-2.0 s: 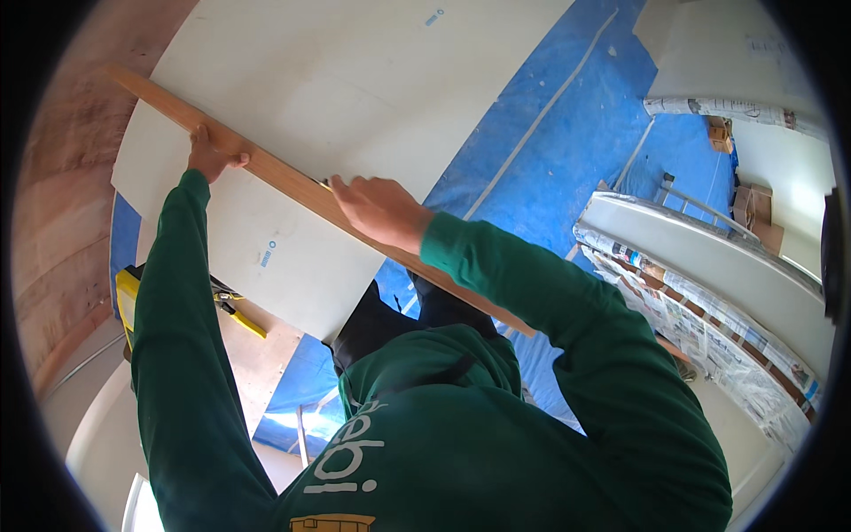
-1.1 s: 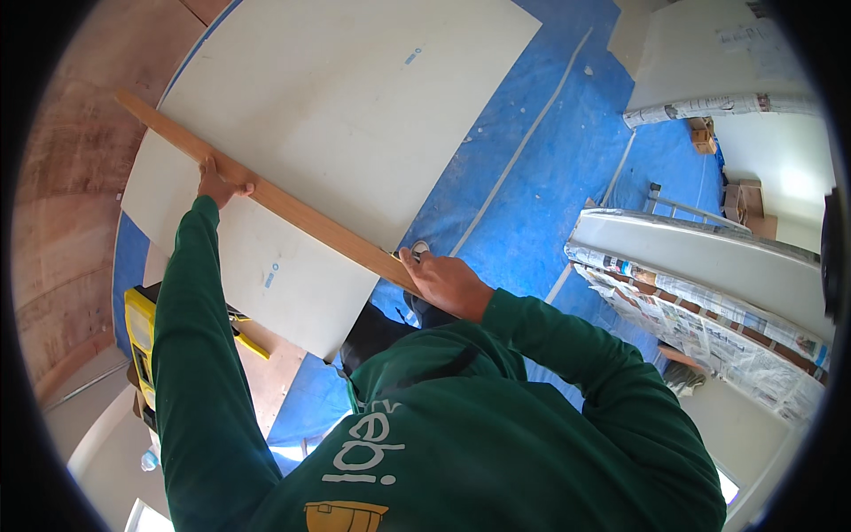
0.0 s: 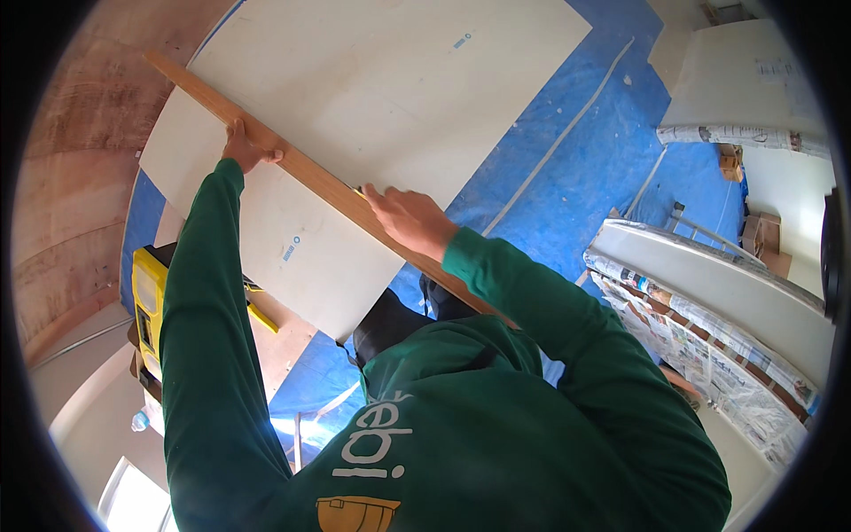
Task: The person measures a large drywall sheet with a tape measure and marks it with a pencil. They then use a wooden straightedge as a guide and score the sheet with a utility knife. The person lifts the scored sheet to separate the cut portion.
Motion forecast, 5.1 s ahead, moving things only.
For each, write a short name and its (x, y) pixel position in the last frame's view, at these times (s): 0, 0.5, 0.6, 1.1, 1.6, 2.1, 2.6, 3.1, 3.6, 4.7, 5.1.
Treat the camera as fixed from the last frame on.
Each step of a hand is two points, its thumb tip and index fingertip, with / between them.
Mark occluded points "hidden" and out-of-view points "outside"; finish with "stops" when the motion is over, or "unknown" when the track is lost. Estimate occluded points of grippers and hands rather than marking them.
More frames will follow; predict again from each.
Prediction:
long wooden straightedge: (319, 182) (325, 188) (326, 187) (294, 160) (280, 147) (272, 155) (276, 150) (304, 164) (319, 179) (318, 176) (305, 154)
yellow utility knife: (362, 192) (489, 282) (496, 260) (235, 72) (193, 68) (202, 70) (193, 68) (210, 83) (278, 132) (506, 264) (505, 260)
left hand: (279, 156)/(235, 119) (280, 158)/(237, 121) (283, 158)/(239, 121) (290, 166)/(242, 125) (289, 167)/(244, 128) (288, 167)/(242, 126) (288, 167)/(242, 128) (290, 169)/(244, 126) (286, 165)/(241, 124) (285, 158)/(243, 120) (326, 166)/(277, 173)
right hand: (387, 213)/(372, 184) (509, 305)/(501, 281) (509, 282)/(507, 257) (243, 78)/(246, 69) (199, 72)/(201, 68) (207, 78)/(213, 75) (199, 72)/(201, 68) (219, 85)/(220, 81) (298, 145)/(294, 131) (511, 282)/(517, 273) (506, 271)/(508, 268)

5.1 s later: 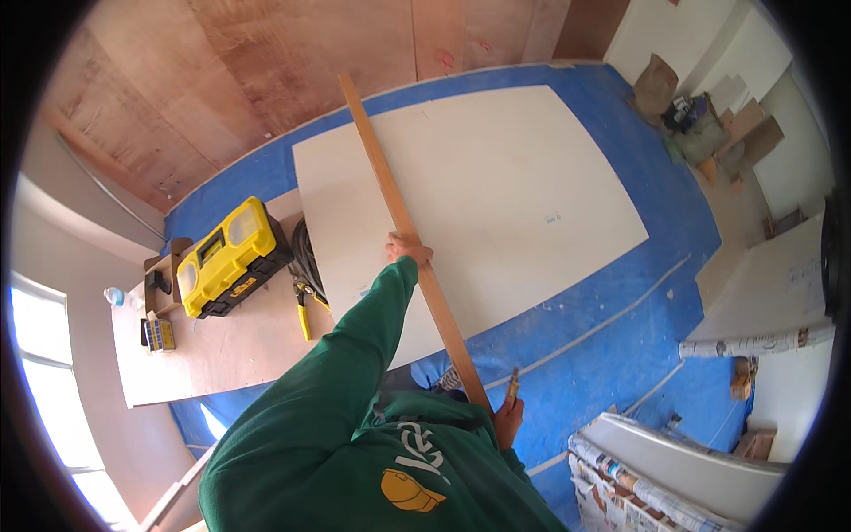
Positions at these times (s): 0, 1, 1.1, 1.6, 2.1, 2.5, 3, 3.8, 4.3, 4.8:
long wooden straightedge: (410, 239) (224, 479) (211, 496) (161, 505) outside outside (270, 523) stops
yellow utility knife: (512, 390) (486, 433) (472, 434) (424, 422) (375, 412) (341, 428) (339, 463) (280, 433) (270, 417) (228, 366)
left hand: (426, 256)/(388, 238) (160, 521)/(148, 474) outside/(152, 504) outside/(155, 528) outside outside (279, 527)/(288, 528) (280, 468)/(282, 466) (300, 427)/(311, 417) (229, 372)/(235, 375)
right hand: (510, 398)/(511, 398) (495, 427)/(496, 426) (480, 427)/(484, 422) (439, 406)/(447, 403) (400, 398)/(404, 392) (373, 413)/(378, 407) (370, 443)/(374, 440) (308, 422)/(306, 413) (297, 420)/(295, 405) (405, 445)/(409, 445)

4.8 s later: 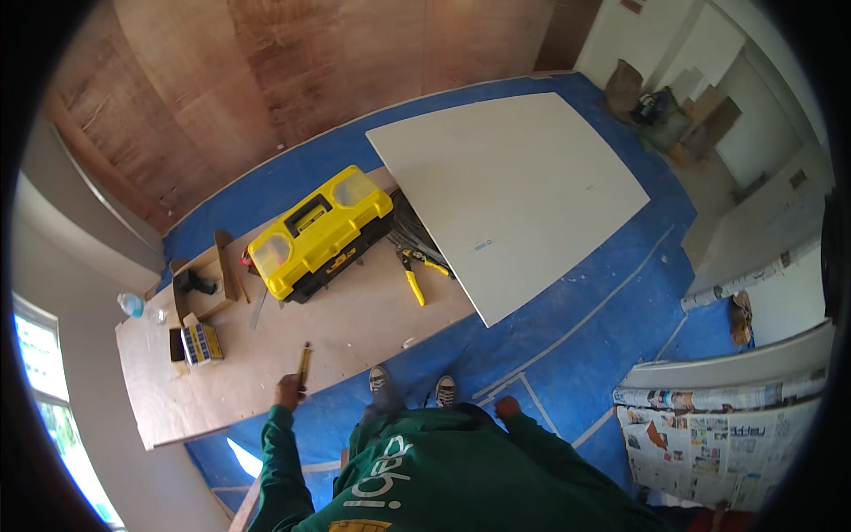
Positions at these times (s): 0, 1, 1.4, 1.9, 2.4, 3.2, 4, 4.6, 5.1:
yellow utility knife: (304, 364) (257, 343) stops
large white drywall sheet: (505, 193) (505, 193) (505, 193) (505, 193) (505, 193) (505, 193) (520, 200) (553, 204) (544, 198)
left hand: (299, 374)/(304, 379) (426, 327)/(427, 318) (430, 292)/(417, 289) (433, 287)/(416, 290) (448, 362)/(426, 367) (568, 352)/(553, 363) (554, 295)/(545, 300) (648, 273)/(637, 273) (577, 320)/(569, 350)
right hand: (494, 413)/(496, 412) (490, 429)/(494, 428) (585, 382)/(580, 384) (664, 316)/(660, 313) (647, 371)/(642, 373) (646, 199)/(643, 198) (618, 167)/(618, 175) (601, 131)/(602, 134) (588, 126)/(588, 130)

